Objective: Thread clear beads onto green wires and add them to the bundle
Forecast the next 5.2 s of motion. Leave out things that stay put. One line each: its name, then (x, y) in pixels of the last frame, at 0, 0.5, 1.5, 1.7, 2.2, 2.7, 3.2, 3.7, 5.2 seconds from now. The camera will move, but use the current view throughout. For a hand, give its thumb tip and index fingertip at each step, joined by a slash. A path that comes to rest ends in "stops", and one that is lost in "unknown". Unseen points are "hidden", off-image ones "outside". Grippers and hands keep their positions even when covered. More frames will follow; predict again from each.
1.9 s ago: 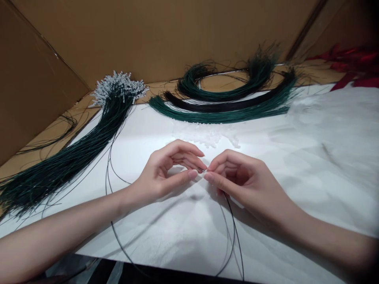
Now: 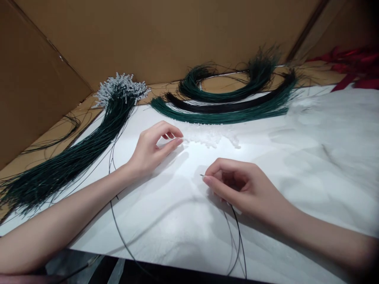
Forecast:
left hand: (184, 141)/(184, 140) (188, 147)/(186, 150) (203, 172)/(200, 174) (204, 169)/(200, 172) (204, 172)/(202, 175) (204, 171)/(203, 173) (204, 175)/(203, 174) stops

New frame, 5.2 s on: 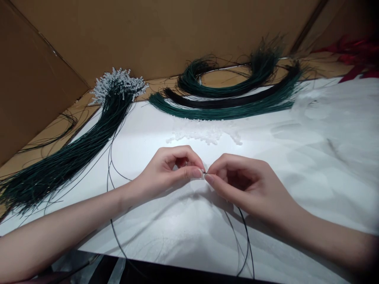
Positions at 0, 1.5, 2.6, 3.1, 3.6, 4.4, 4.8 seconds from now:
right hand: (205, 182)/(212, 187) (205, 180)/(211, 188) (201, 179)/(213, 173) (198, 192)/(209, 173) (202, 182)/(208, 178) (206, 181)/(211, 180) (205, 178)/(210, 183)

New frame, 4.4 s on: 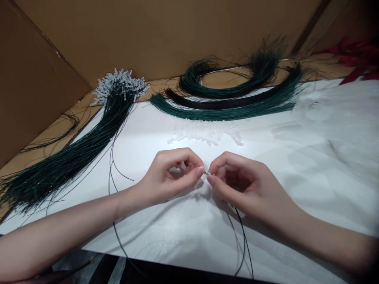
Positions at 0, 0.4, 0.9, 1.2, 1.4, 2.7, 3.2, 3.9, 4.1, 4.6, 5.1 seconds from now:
left hand: (205, 173)/(202, 176) (204, 169)/(202, 172) (177, 137)/(178, 138) (178, 137)/(177, 139) (186, 141)/(184, 144) (199, 163)/(199, 164) (200, 167)/(200, 167) (199, 173)/(196, 162) stops
right hand: (207, 181)/(212, 180) (206, 178)/(211, 183) (206, 174)/(210, 181) (206, 174)/(208, 180) (206, 174)/(206, 178) (207, 177)/(209, 181) stops

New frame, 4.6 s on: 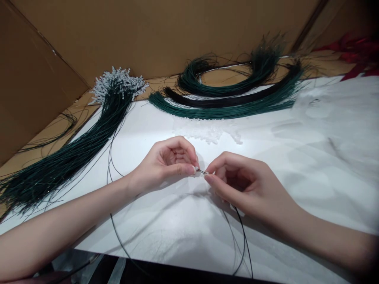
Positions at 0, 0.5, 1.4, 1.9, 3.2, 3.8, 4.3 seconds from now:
left hand: (198, 171)/(195, 160) (198, 172)/(195, 162) (198, 179)/(196, 165) (199, 180)/(198, 166) (199, 175)/(201, 162) (201, 181)/(208, 169) (199, 178)/(204, 165)

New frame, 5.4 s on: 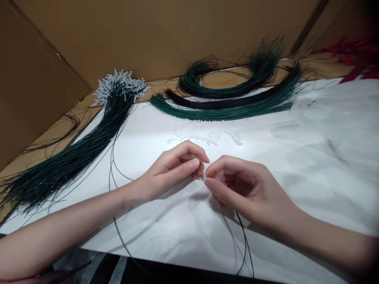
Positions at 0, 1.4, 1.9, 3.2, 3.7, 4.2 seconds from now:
pair of thin green wires with beaded tip: (243, 227) (237, 227) (236, 228) hidden (72, 113) (104, 123)
left hand: (200, 163)/(207, 165) (210, 177)/(193, 189) (208, 175)/(193, 189) unknown
right hand: (204, 185)/(208, 184) (198, 199)/(214, 179) (199, 198)/(210, 177) unknown

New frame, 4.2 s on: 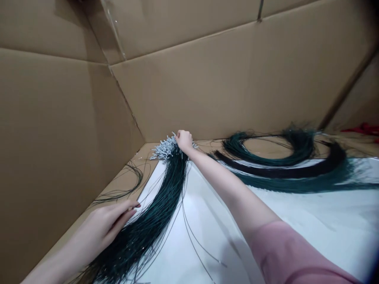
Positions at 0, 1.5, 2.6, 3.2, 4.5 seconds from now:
right hand: (174, 137)/(177, 135) (302, 261)/outside (304, 279)/outside (304, 280)/outside (303, 283)/outside

